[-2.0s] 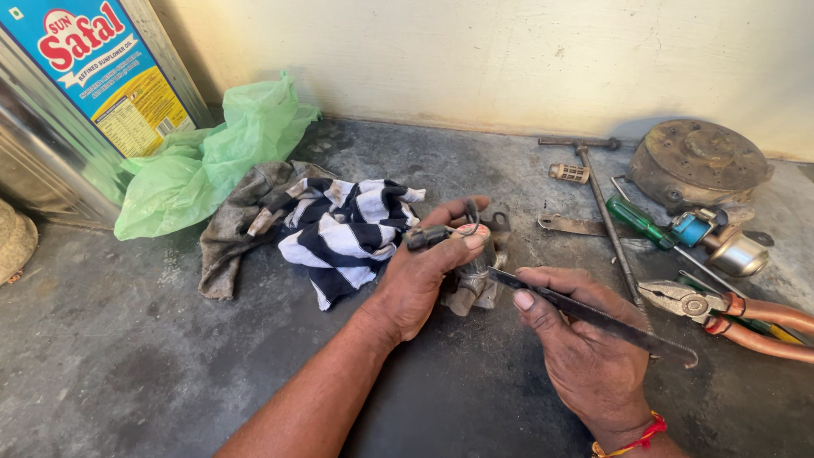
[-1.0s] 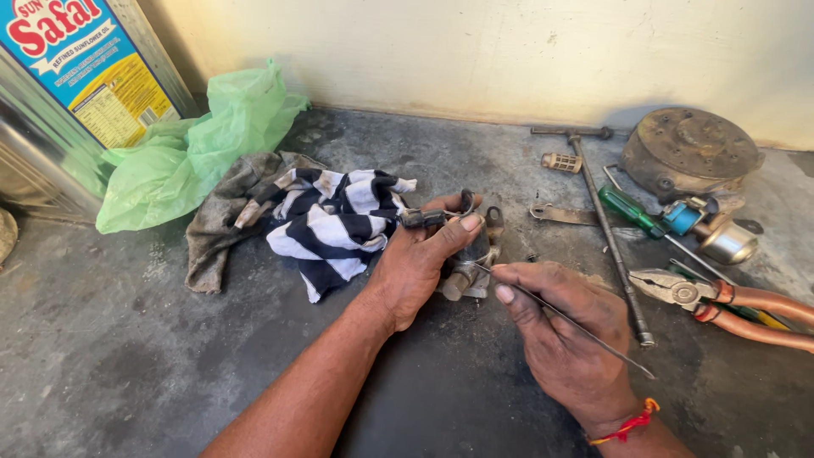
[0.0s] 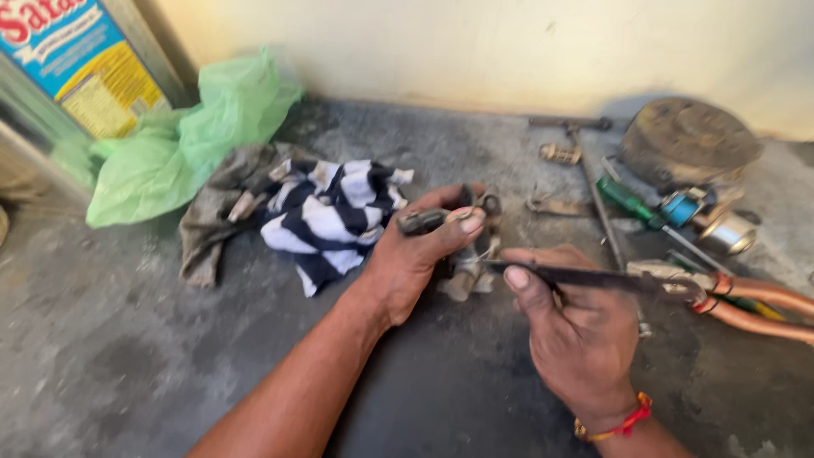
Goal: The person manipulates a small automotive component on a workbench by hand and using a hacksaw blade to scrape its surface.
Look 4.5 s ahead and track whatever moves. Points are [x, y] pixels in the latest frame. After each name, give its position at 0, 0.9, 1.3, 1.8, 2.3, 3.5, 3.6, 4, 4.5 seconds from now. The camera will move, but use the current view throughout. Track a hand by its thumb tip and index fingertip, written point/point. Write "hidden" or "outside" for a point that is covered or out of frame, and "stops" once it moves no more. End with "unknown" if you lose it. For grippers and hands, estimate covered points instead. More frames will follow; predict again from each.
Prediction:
small metal solenoid valve with wire connector: [466, 248] [471, 265] [472, 268] [474, 270] [477, 268] [477, 250] stops
dark hacksaw blade: [595, 279] [598, 258] [593, 263] [598, 260] [584, 245] [552, 323] [557, 322] [568, 289] [570, 296]
left hand: [474, 224]/[480, 197] [493, 242]/[490, 204] [491, 246]/[491, 205] [493, 242]/[501, 212] [495, 242]/[505, 215] [467, 216]/[475, 187] [469, 217]/[474, 188] [470, 218]/[468, 178] [473, 219]/[470, 182]
right hand: [509, 272]/[506, 255] [515, 272]/[514, 258] [510, 280]/[513, 261] [508, 280]/[508, 267] [506, 277]/[505, 266] [486, 297]/[484, 275] [484, 298]/[483, 275] [508, 278]/[497, 259] [507, 289]/[500, 262]

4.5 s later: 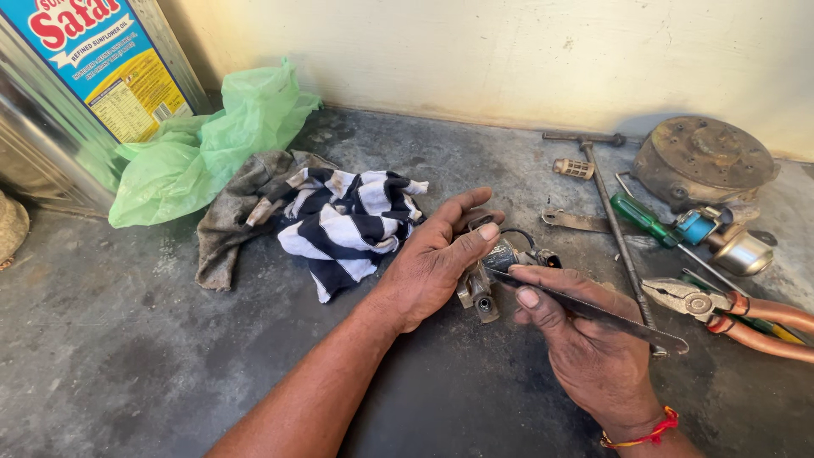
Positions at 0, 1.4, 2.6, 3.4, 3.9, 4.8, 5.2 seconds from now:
dark hacksaw blade: [589, 310] [579, 329] [553, 319] [557, 328] [570, 329] [553, 350] [535, 362]
right hand: [525, 301]/[518, 274] [509, 300]/[501, 279] [496, 307]/[491, 291] [513, 311]/[518, 294] [519, 310]/[513, 291] [507, 326]/[507, 301] [512, 346]/[498, 306]

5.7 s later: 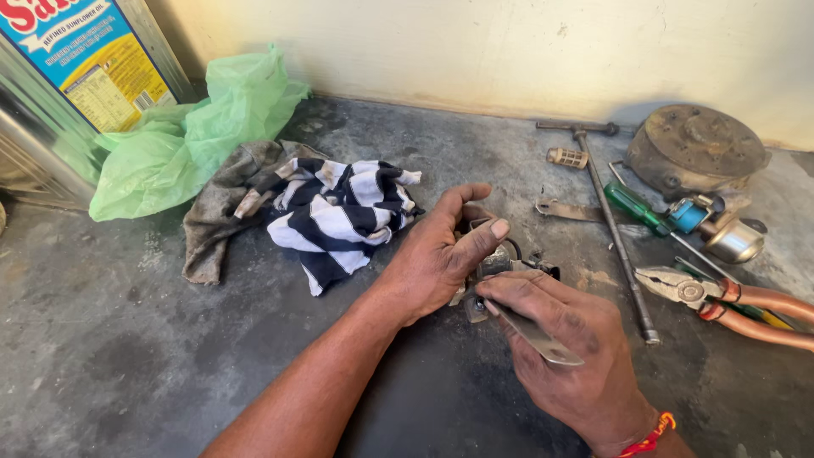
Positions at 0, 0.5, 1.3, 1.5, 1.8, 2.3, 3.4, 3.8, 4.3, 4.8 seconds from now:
small metal solenoid valve with wire connector: [493, 267] [491, 270] [497, 273] [495, 268] [492, 270] [483, 267] [477, 271] [478, 271] [489, 272] [488, 273]
dark hacksaw blade: [528, 329] [538, 306] [563, 313] [559, 302] [544, 303] [517, 286] [540, 258] [535, 262] [577, 220] [594, 255]
left hand: [507, 229]/[487, 192] [498, 223]/[485, 194] [502, 222]/[490, 200] [498, 223]/[492, 199] [499, 218]/[490, 196] [484, 230]/[489, 203] [489, 227]/[500, 245] [485, 224]/[501, 224] stops
right hand: [506, 328]/[490, 285] [511, 307]/[511, 288] [510, 294]/[506, 275] [510, 292]/[504, 277] [490, 292]/[490, 277] [488, 291]/[488, 275] [496, 280]/[501, 263] [497, 280]/[504, 262] [519, 259]/[534, 241] [525, 277]/[538, 255]

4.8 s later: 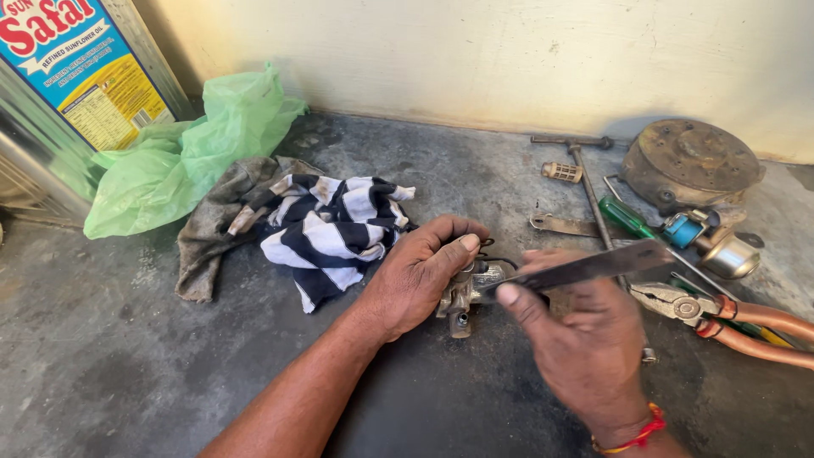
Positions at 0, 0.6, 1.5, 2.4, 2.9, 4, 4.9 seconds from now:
dark hacksaw blade: [577, 270] [567, 265] [554, 294] [547, 287] [599, 293] [530, 310] [551, 299]
right hand: [510, 292]/[523, 270] [502, 282]/[516, 262] [486, 292]/[497, 282] [483, 293]/[494, 277] [524, 289]/[530, 275] [471, 308]/[485, 315] [474, 301]/[484, 289]

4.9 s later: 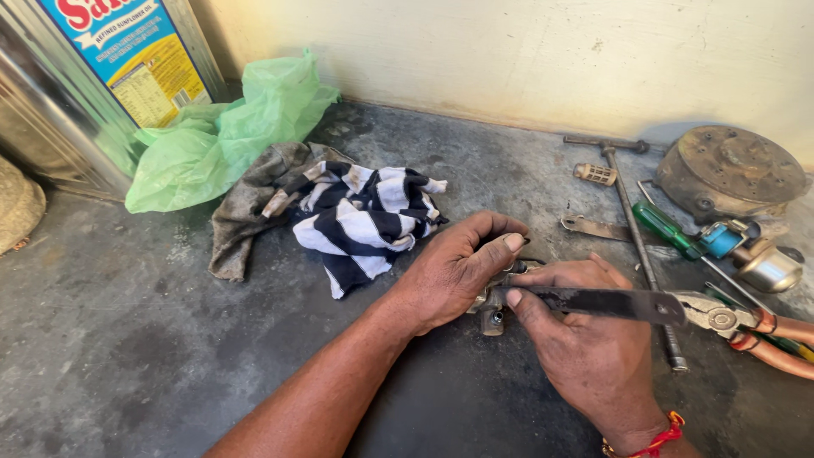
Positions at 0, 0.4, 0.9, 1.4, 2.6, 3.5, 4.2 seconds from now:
small metal solenoid valve with wire connector: [499, 294] [502, 295] [514, 288] [505, 294] stops
dark hacksaw blade: [593, 302] [587, 319] [641, 308] [586, 300] [564, 290] [593, 276] [603, 295]
left hand: [518, 242]/[523, 237] [518, 242]/[522, 228] [519, 237]/[523, 224] [521, 240]/[523, 224] [523, 242]/[523, 220] [510, 236]/[518, 225] [513, 246]/[521, 238]
right hand: [512, 298]/[522, 287] [512, 299]/[514, 288] [540, 282]/[551, 270] [505, 302]/[514, 285] [498, 301]/[505, 290] [526, 296]/[530, 276] [534, 311]/[534, 293]

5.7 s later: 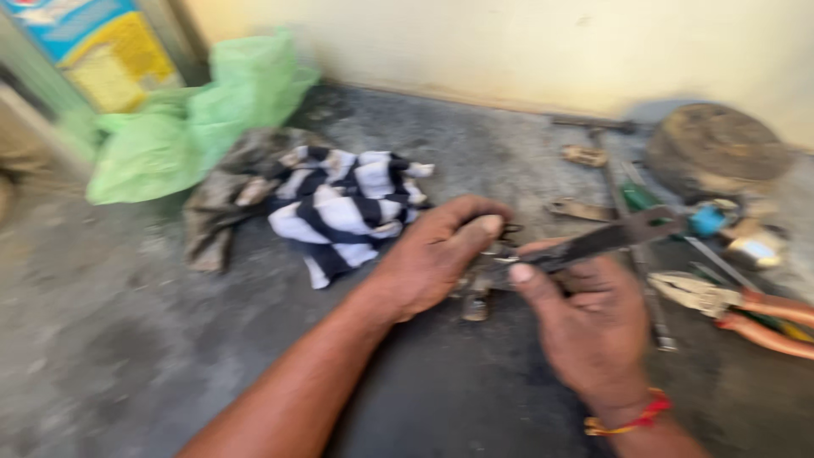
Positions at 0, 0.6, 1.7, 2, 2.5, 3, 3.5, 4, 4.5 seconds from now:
small metal solenoid valve with wire connector: [490, 274] [491, 270] [498, 269] [500, 262] [497, 245] [500, 247] [495, 245] stops
dark hacksaw blade: [598, 242] [596, 277] [624, 281] [592, 298] [593, 304] [578, 291] [567, 293] [573, 295] [574, 282]
left hand: [499, 223]/[511, 216] [495, 219]/[510, 217] [519, 236]/[512, 223] [506, 221]/[502, 234] [482, 193]/[493, 213] [485, 196]/[499, 213] [479, 195]/[492, 209] [479, 199]/[492, 202] [477, 192]/[494, 200]
right hand: [519, 268]/[524, 251] [515, 282]/[522, 271] [536, 272]/[547, 253] [526, 277]/[529, 270] [520, 277]/[526, 257] [517, 287]/[511, 271] [507, 280]/[505, 264] [511, 272]/[510, 254] [517, 274]/[509, 258]

